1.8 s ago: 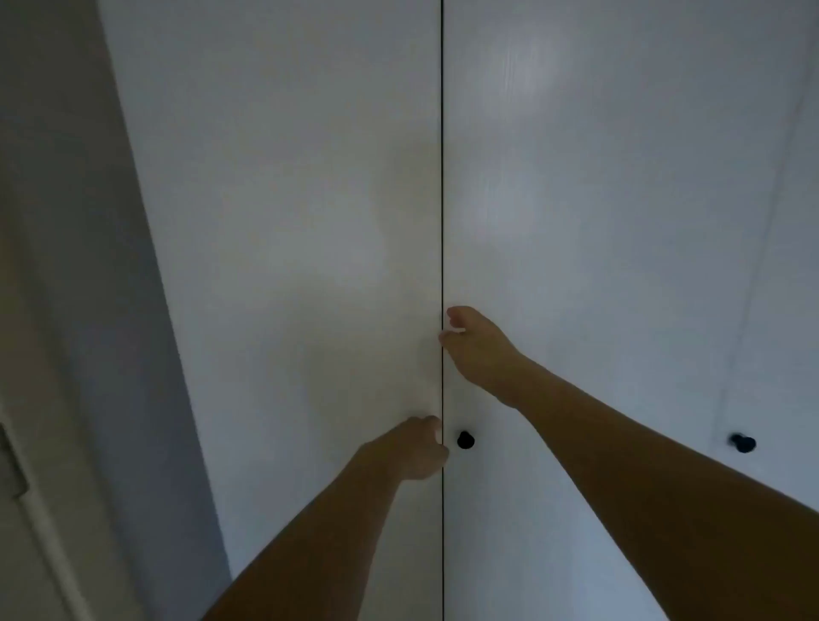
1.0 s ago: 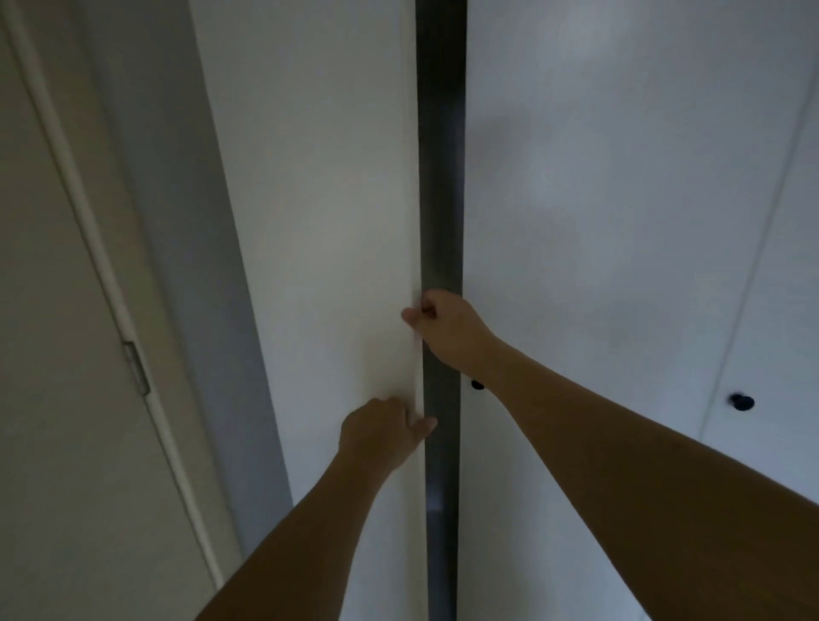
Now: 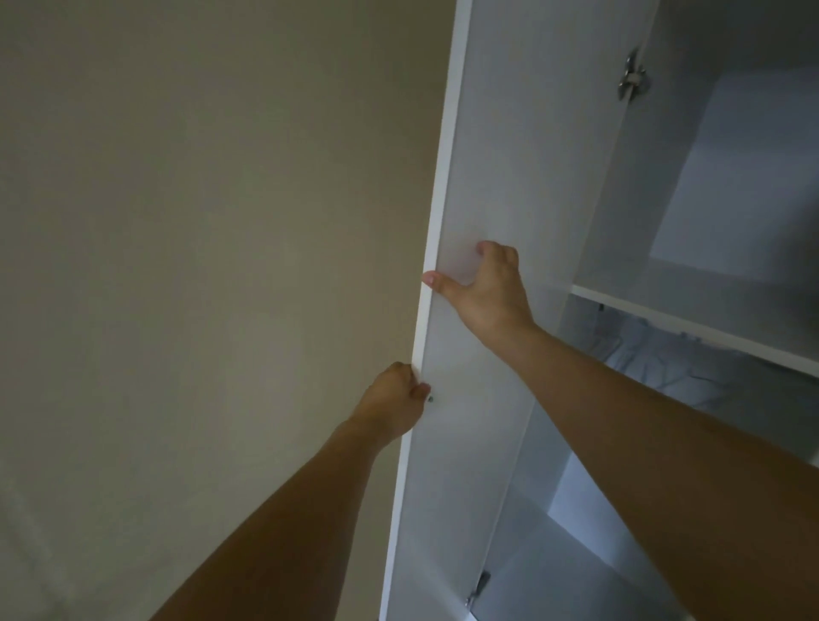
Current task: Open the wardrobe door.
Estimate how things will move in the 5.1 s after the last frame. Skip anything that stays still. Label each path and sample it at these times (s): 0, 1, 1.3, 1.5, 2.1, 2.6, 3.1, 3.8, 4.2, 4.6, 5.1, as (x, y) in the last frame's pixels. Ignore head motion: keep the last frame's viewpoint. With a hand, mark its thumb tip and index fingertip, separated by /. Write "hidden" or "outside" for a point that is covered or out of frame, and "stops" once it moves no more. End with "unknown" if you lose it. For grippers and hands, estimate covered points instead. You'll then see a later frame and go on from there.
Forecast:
white wardrobe door: (493, 359) (534, 285) stops
left hand: (423, 380)/(409, 386) (815, 410)/(798, 401) outside outside unknown
right hand: (426, 272)/(475, 245) outside outside outside unknown

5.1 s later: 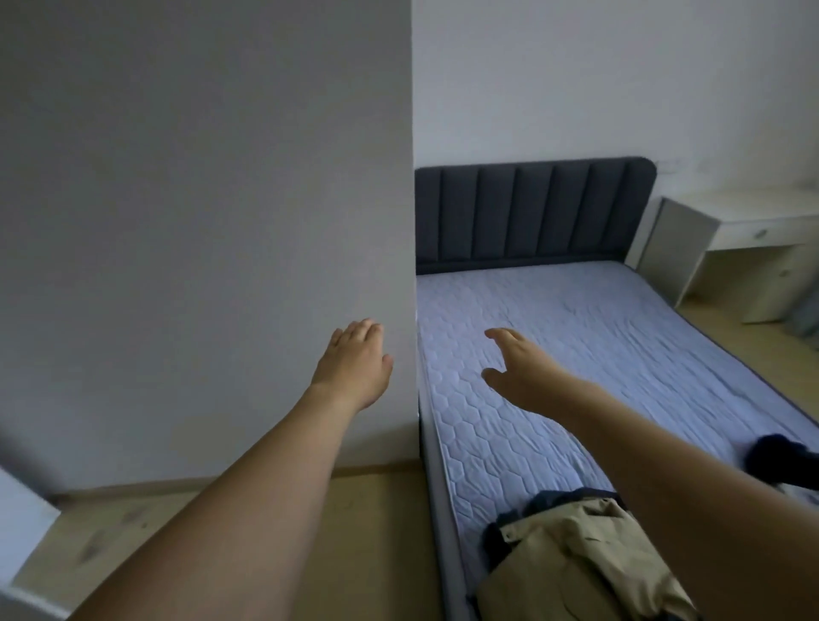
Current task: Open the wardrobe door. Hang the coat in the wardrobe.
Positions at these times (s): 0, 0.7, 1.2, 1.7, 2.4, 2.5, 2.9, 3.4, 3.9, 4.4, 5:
tan and black jacket: (582, 570) (582, 570) (582, 570) outside (645, 559) (647, 526) (587, 466) outside outside outside outside
left hand: (388, 349)/(378, 318) (707, 393)/(679, 368) (804, 469)/(768, 448) (678, 556)/(646, 526) (683, 501)/(675, 512) (674, 462)/(668, 469) (746, 520)/(652, 467) outside unknown
right hand: (481, 368)/(486, 327) outside/(808, 389) outside (733, 556)/(738, 570) (745, 415)/(738, 409) (750, 388)/(739, 392) outside (482, 555)/outside outside outside unknown

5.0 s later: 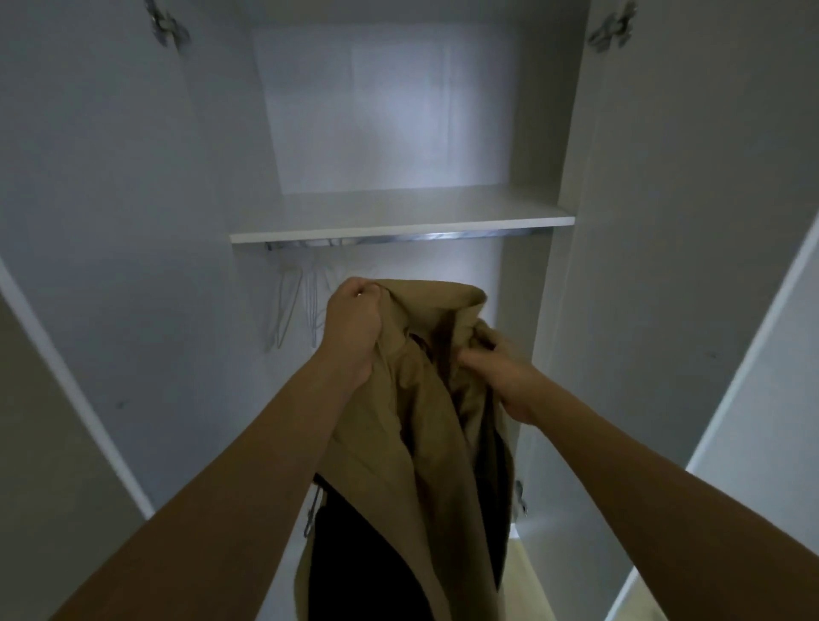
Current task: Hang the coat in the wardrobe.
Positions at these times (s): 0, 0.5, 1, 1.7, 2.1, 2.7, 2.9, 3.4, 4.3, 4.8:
tan and black jacket: (409, 461) (417, 390) (414, 342) (418, 343) (419, 349) (455, 363) (459, 366) (469, 349) (487, 345) (497, 324)
white wire hanger: hidden hidden hidden hidden (359, 301) (396, 312) (415, 316) (434, 315) (457, 292) (470, 247)
left hand: (366, 291)/(384, 291) (362, 301)/(369, 307) (355, 308)/(354, 312) (345, 297)/(335, 296) (363, 273)/(364, 287) (369, 311)/(368, 325) (388, 314)/(385, 325) (417, 318)/(417, 334) (438, 300)/(441, 318) (463, 316)/(449, 309)
right hand: (448, 351)/(449, 347) (423, 275)/(421, 282) (428, 281)/(430, 282) (421, 278)/(424, 282) (427, 290)/(424, 285) (467, 288)/(465, 288) (465, 292)/(465, 296) (447, 250)/(447, 254) (470, 257)/(469, 264) (472, 226)/(477, 234)

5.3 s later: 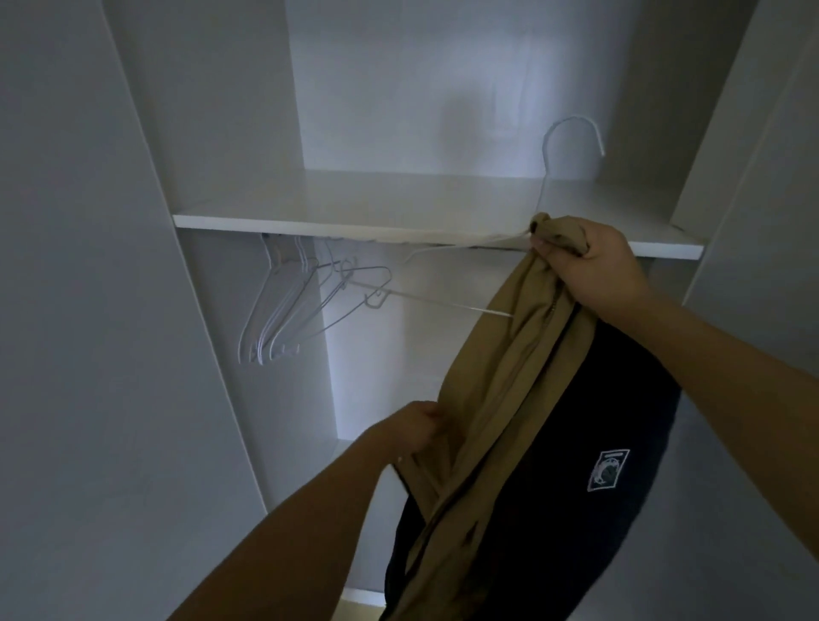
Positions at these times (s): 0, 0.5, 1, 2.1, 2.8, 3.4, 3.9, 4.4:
tan and black jacket: (537, 435) (503, 426) (470, 389) (499, 436) (511, 479) (492, 461) (495, 488) (496, 469)
white wire hanger: (525, 271) (510, 306) (505, 266) (559, 322) (540, 367) (521, 381) (524, 390) (518, 379)
left hand: (449, 419)/(450, 423) (377, 252)/(381, 271) (450, 178)/(466, 188) (397, 351)/(405, 333) (371, 409)/(381, 409) (461, 330)/(480, 316) (383, 322)/(398, 326) (454, 279)/(434, 247)
right hand: (535, 234)/(538, 251) (539, 295)/(538, 279) (479, 265)/(521, 255) (563, 330)/(534, 301) (521, 342)/(528, 356) (480, 389)/(506, 388) (494, 397)/(495, 350) (519, 378)/(524, 391)

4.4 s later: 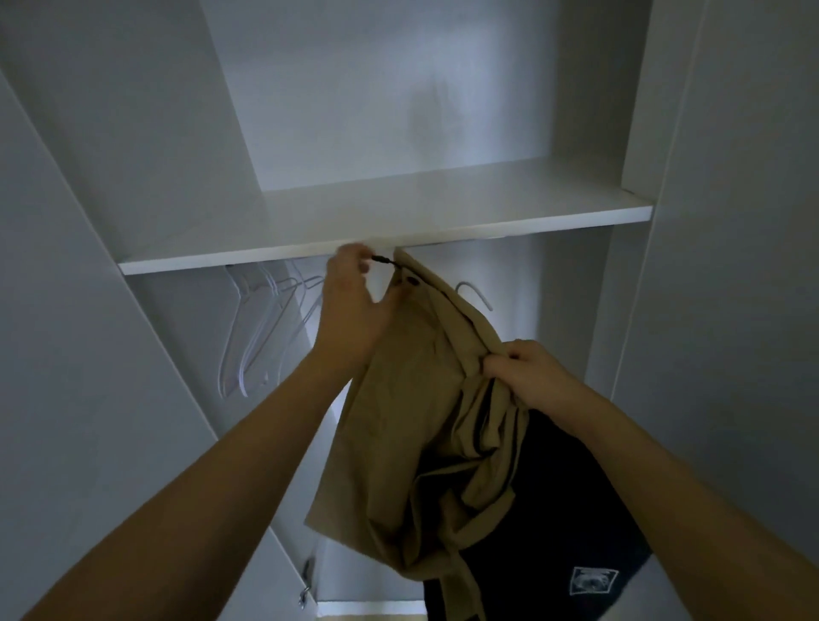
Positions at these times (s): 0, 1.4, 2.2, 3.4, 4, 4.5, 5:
tan and black jacket: (473, 467) (491, 484) (490, 488) (501, 513) (504, 539) (525, 547) (528, 568)
white wire hanger: (484, 371) (499, 385) (496, 398) (492, 397) (495, 416) (505, 432) (520, 447)
left hand: (403, 282)/(378, 253) (441, 316)/(446, 321) (418, 308)/(424, 296) (439, 353)/(437, 343) (458, 384)/(457, 373) (462, 392)/(469, 390) (472, 403)/(478, 411)
right hand: (485, 370)/(491, 383) (492, 389)/(493, 393) (484, 374)/(470, 393) (489, 375)/(494, 403) (499, 383)/(486, 375) (526, 391)/(522, 389) (542, 416)/(528, 424)

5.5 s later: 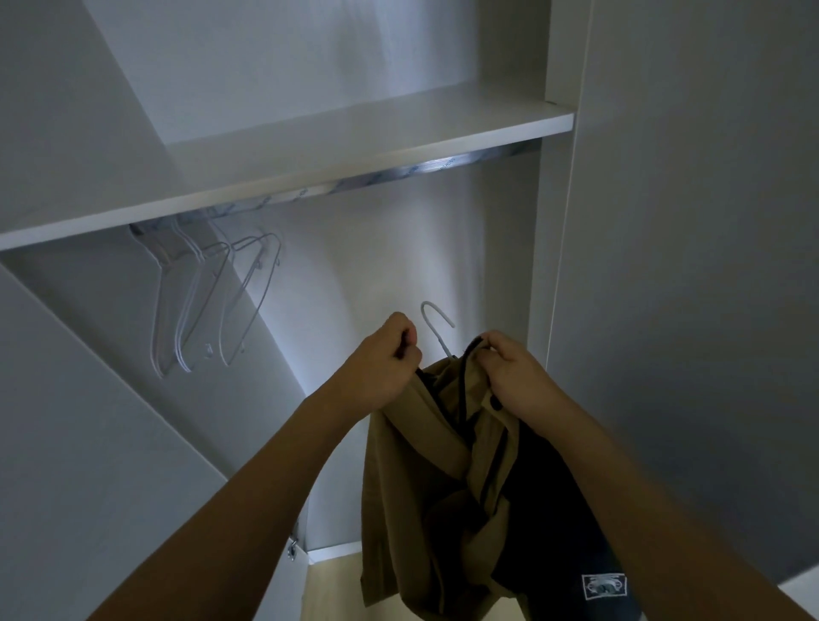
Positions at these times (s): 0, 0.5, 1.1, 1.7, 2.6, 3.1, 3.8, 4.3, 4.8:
tan and black jacket: (480, 493) (495, 493) (528, 513) (528, 509) (517, 512) (485, 493) (489, 468) (461, 488) (447, 476)
white wire hanger: (461, 384) (470, 376) (470, 384) (468, 387) (467, 392) (461, 376) (469, 347) (457, 375) (439, 373)
left hand: (411, 346)/(410, 346) (422, 339)/(439, 330) (441, 356)/(448, 350) (445, 357)/(453, 354) (442, 370)/(444, 379) (430, 383)/(430, 382) (440, 348)/(441, 360) (409, 327)/(420, 329) (371, 323)/(382, 327)
right hand: (481, 346)/(465, 359) (472, 358)/(460, 370) (467, 368)/(461, 382) (463, 370)/(458, 386) (467, 369)/(459, 386) (463, 355)/(452, 361) (454, 319)/(457, 326) (436, 372)/(441, 382) (434, 357)/(434, 377)

